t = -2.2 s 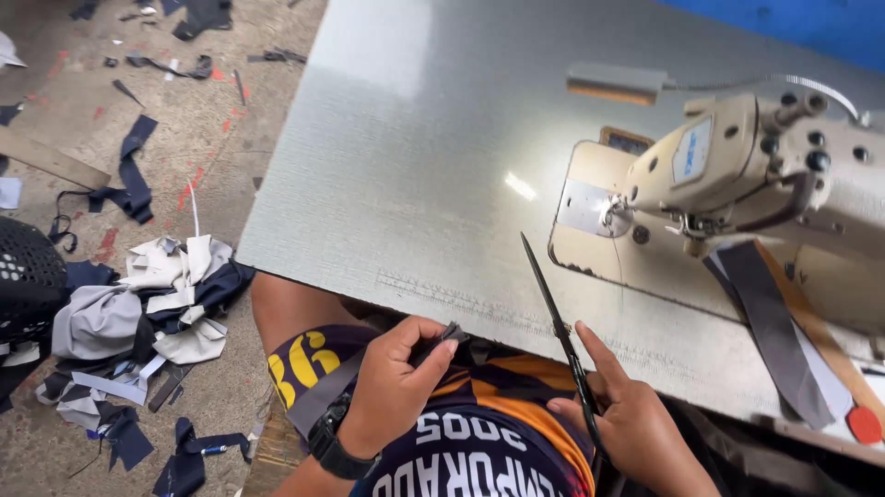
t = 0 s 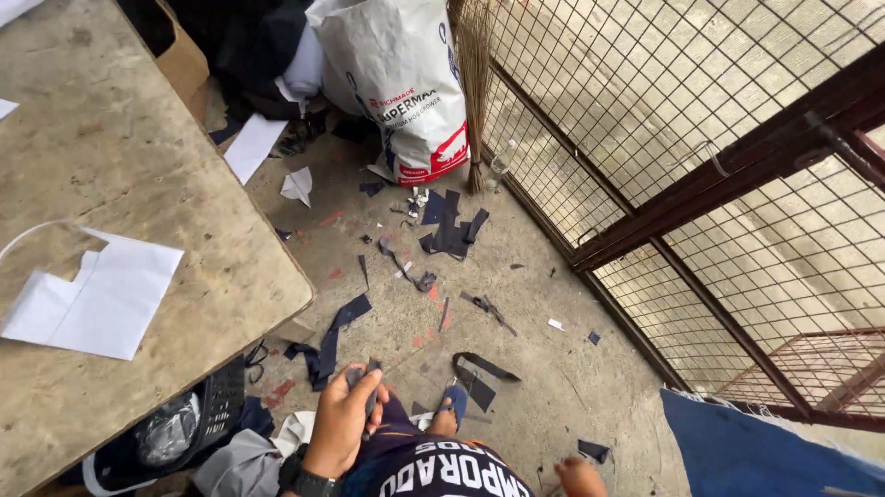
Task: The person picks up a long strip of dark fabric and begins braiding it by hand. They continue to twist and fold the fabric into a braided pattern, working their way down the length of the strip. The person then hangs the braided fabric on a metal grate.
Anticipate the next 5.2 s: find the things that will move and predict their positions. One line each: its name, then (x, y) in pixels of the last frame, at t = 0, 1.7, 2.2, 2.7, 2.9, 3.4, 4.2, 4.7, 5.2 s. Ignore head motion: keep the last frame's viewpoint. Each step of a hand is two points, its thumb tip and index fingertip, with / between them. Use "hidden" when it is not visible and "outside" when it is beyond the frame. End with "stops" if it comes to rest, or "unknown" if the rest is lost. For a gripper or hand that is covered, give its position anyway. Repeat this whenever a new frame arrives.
long dark gray fabric strip: (365, 389) hidden hidden outside outside outside outside outside outside
right hand: (561, 435)/(569, 435) outside outside outside outside outside outside outside outside

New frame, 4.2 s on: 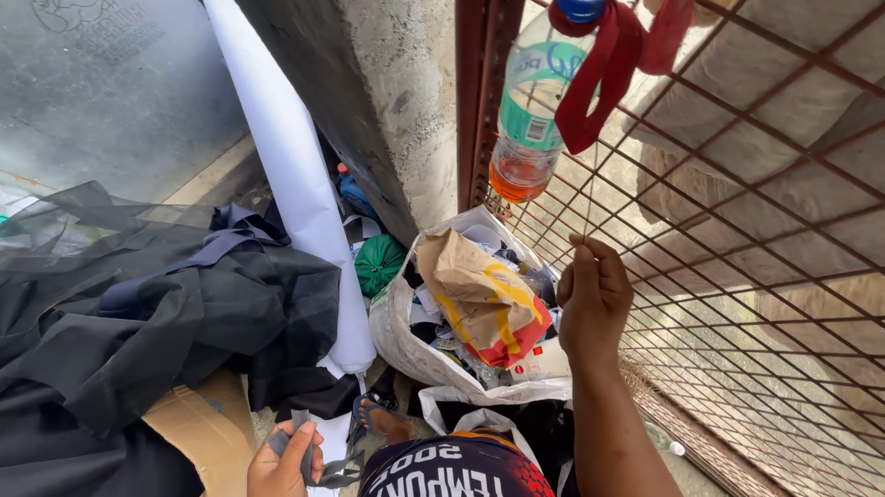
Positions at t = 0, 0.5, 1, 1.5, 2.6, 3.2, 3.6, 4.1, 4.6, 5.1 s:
long dark gray fabric strip: (297, 449) (340, 415) (461, 380) (481, 394) (468, 400) (480, 394) (492, 399) (510, 380) (543, 371) (555, 328)
thin metal wire: (590, 200) (557, 222) (547, 271) (544, 261) (537, 256) (538, 260) (541, 255) (555, 248) (575, 233) (584, 185)
left hand: (307, 421)/(312, 438) (355, 400)/(358, 420) (477, 386)/(479, 392) (500, 399)/(502, 396) (489, 385)/(480, 390) (505, 388)/(498, 387) (499, 368)/(496, 358) (530, 349)/(524, 326) (559, 320)/(554, 298) (554, 326)/(566, 335)
right hand: (584, 253)/(568, 245) (538, 286)/(520, 282) (537, 297)/(528, 294) (528, 294)/(525, 295) (516, 290)/(519, 294) (519, 290)/(522, 294) (522, 294)/(525, 296) (549, 345)/(558, 358) (560, 345)/(562, 353) (579, 264)/(567, 273)

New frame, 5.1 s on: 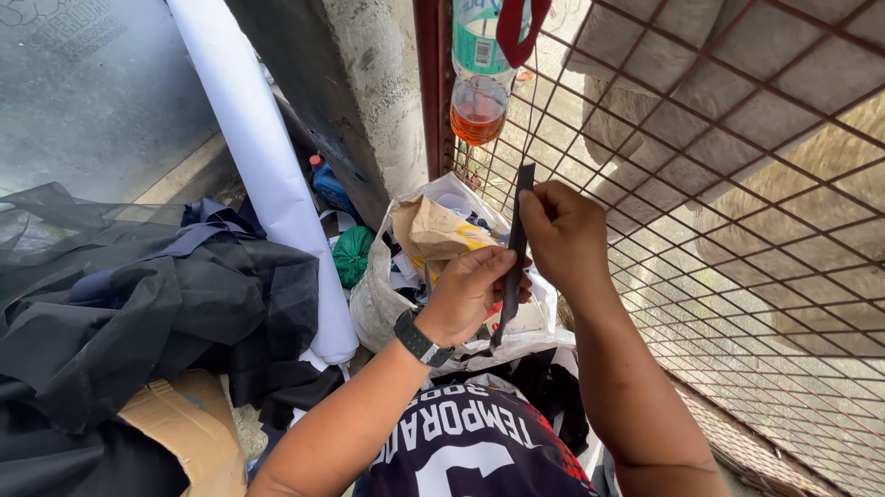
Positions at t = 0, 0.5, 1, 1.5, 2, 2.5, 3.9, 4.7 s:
long dark gray fabric strip: (516, 255) (520, 197) (516, 196) (513, 191) (514, 191) (520, 186) (521, 167) (509, 178)
left hand: (514, 253)/(526, 262) (510, 215)/(526, 224) (510, 208)/(527, 214) (505, 218)/(514, 229) (508, 200)/(525, 203) (519, 158)/(538, 165) (524, 147)/(523, 162) (505, 172)/(513, 184)
right hand: (532, 194)/(523, 206) (546, 63)/(551, 94) (523, 55)/(543, 93) (518, 57)/(529, 93) (524, 63)/(516, 80) (533, 39)/(525, 56) (527, 64)/(526, 93) (533, 31)/(526, 53)

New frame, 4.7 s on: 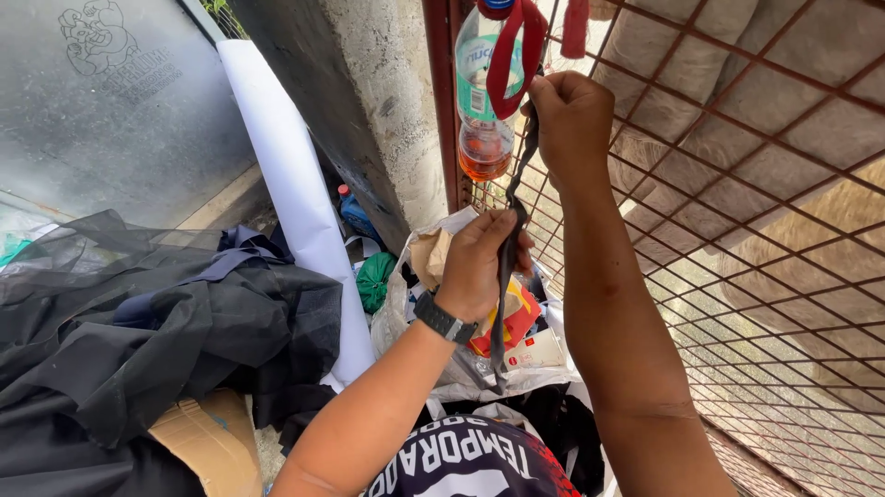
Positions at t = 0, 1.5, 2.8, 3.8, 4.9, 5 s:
long dark gray fabric strip: (514, 221) (536, 223) (512, 226) (513, 223) (516, 229) (513, 238)
left hand: (511, 215)/(519, 226) (525, 296)/(537, 298) (499, 262)/(510, 265) (503, 263)/(514, 270) (505, 269)/(514, 280) (506, 261)/(514, 271)
right hand: (535, 83)/(529, 104) (538, 176)/(536, 197) (505, 200)/(500, 220) (520, 163)/(508, 194) (523, 170)/(507, 195) (518, 187)/(505, 211)

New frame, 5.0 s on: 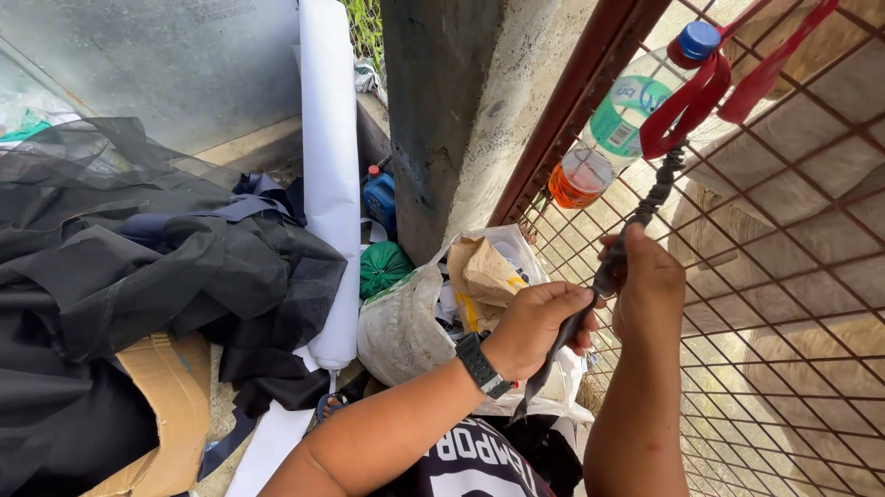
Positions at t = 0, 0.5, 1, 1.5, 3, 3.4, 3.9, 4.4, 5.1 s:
long dark gray fabric strip: (607, 273) (621, 263) (598, 266) (580, 275) (574, 276) (592, 265) (547, 249) (564, 265) (572, 264)
left hand: (593, 293)/(596, 304) (611, 285)/(612, 295) (573, 302)/(580, 317) (584, 273)/(584, 292) (560, 279)/(568, 293) (570, 285)/(576, 302) (528, 281)/(533, 303) (536, 289)/(551, 305) (549, 287)/(557, 309)
right hand: (631, 228)/(606, 246) (628, 220)/(621, 239) (615, 207)/(608, 231) (589, 246)/(572, 264) (618, 225)/(605, 235) (622, 224)/(610, 238) (596, 159)/(589, 145) (620, 199)/(600, 199) (625, 208)/(605, 210)

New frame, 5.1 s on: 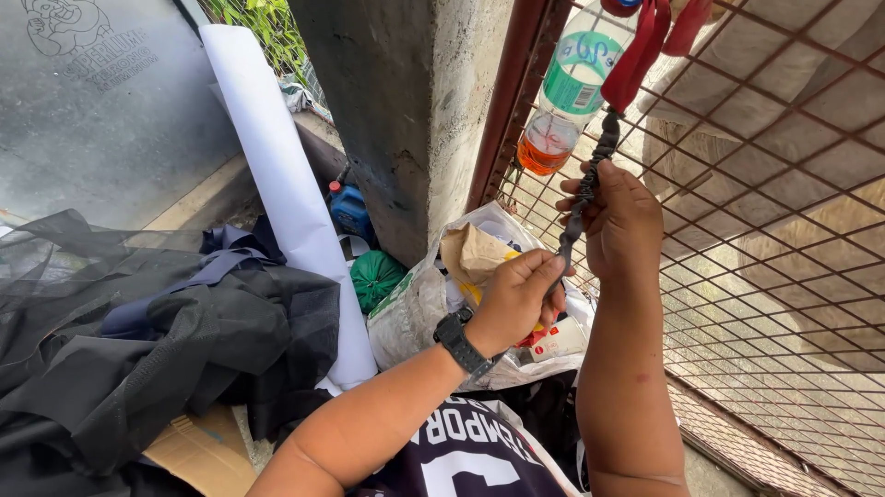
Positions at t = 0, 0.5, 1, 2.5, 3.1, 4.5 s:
long dark gray fabric strip: (571, 232) (574, 231) (557, 248) (552, 243) (561, 249) (543, 259)
left hand: (557, 260)/(570, 278) (567, 243)/(570, 262) (537, 303)/(544, 308) (530, 318)/(534, 328) (549, 300)/(551, 310) (518, 328)/(520, 326)
right hand: (606, 165)/(586, 171) (575, 197)/(574, 212) (555, 216)/(558, 234) (543, 225)/(549, 247) (552, 254)/(556, 268) (540, 252)/(542, 263)

